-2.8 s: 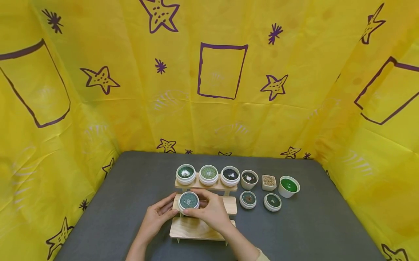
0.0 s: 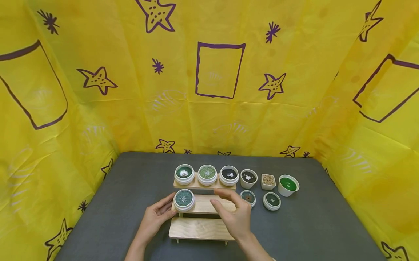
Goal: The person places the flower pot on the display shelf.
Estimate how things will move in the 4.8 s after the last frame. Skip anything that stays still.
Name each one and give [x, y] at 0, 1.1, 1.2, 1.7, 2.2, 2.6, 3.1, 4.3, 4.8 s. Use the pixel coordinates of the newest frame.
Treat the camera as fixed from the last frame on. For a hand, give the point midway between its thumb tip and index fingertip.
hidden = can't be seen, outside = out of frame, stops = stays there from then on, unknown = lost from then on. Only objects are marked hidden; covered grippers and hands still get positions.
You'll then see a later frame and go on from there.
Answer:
right hand: [211, 196] [272, 175] [274, 176] [278, 183] [276, 190] [274, 195] [272, 201] [272, 200] [274, 193]

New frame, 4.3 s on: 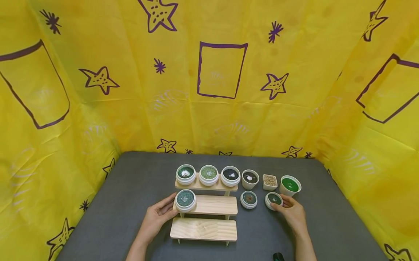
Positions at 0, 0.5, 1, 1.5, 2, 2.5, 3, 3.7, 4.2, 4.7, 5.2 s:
round white pot with dark teal filling: [274, 201] [276, 195] [267, 191] [253, 195] [243, 199] [232, 202] [216, 203] [208, 202] stops
right hand: [274, 201] [276, 194] [268, 190] [253, 195] [242, 200] [229, 203] [214, 204] [204, 203] stops

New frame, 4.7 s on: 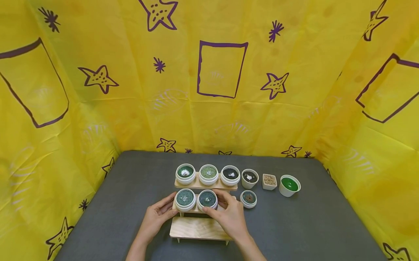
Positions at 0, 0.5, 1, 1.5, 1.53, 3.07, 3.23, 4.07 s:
right hand: [204, 201] [204, 201] [213, 202] [232, 202] [233, 202] [248, 197] stops

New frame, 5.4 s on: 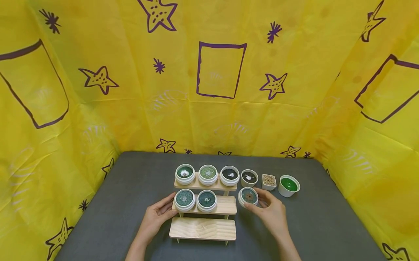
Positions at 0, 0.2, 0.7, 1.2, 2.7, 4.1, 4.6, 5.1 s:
round white pot with brown-spotted teal filling: [248, 197] [245, 199] [235, 201] [230, 202] stops
right hand: [247, 198] [244, 201] [234, 203] [228, 203] [241, 197] [296, 185] [294, 187] [293, 187]

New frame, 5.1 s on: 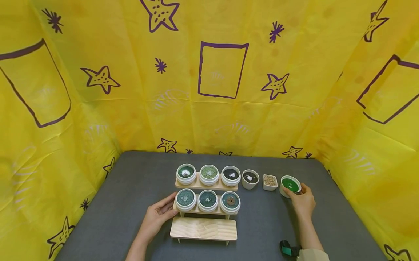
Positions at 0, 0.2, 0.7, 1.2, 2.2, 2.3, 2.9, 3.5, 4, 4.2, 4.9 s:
large white pot with bright green filling: [290, 186] [290, 186] [292, 185] [292, 179] [269, 167] [263, 169] [224, 189] [194, 214] [187, 225] stops
right hand: [294, 188] [294, 188] [296, 187] [295, 180] [274, 171] [269, 173] [227, 191] [195, 216] [186, 228] stops

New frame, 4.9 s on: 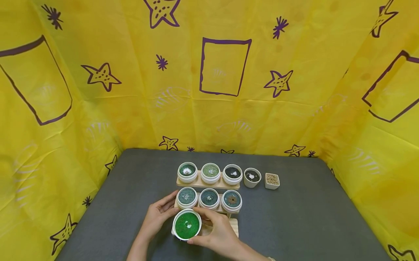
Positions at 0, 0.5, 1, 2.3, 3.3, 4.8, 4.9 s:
right hand: [185, 228] [187, 227] [187, 227] [215, 216] [274, 170] [274, 182] [274, 182]

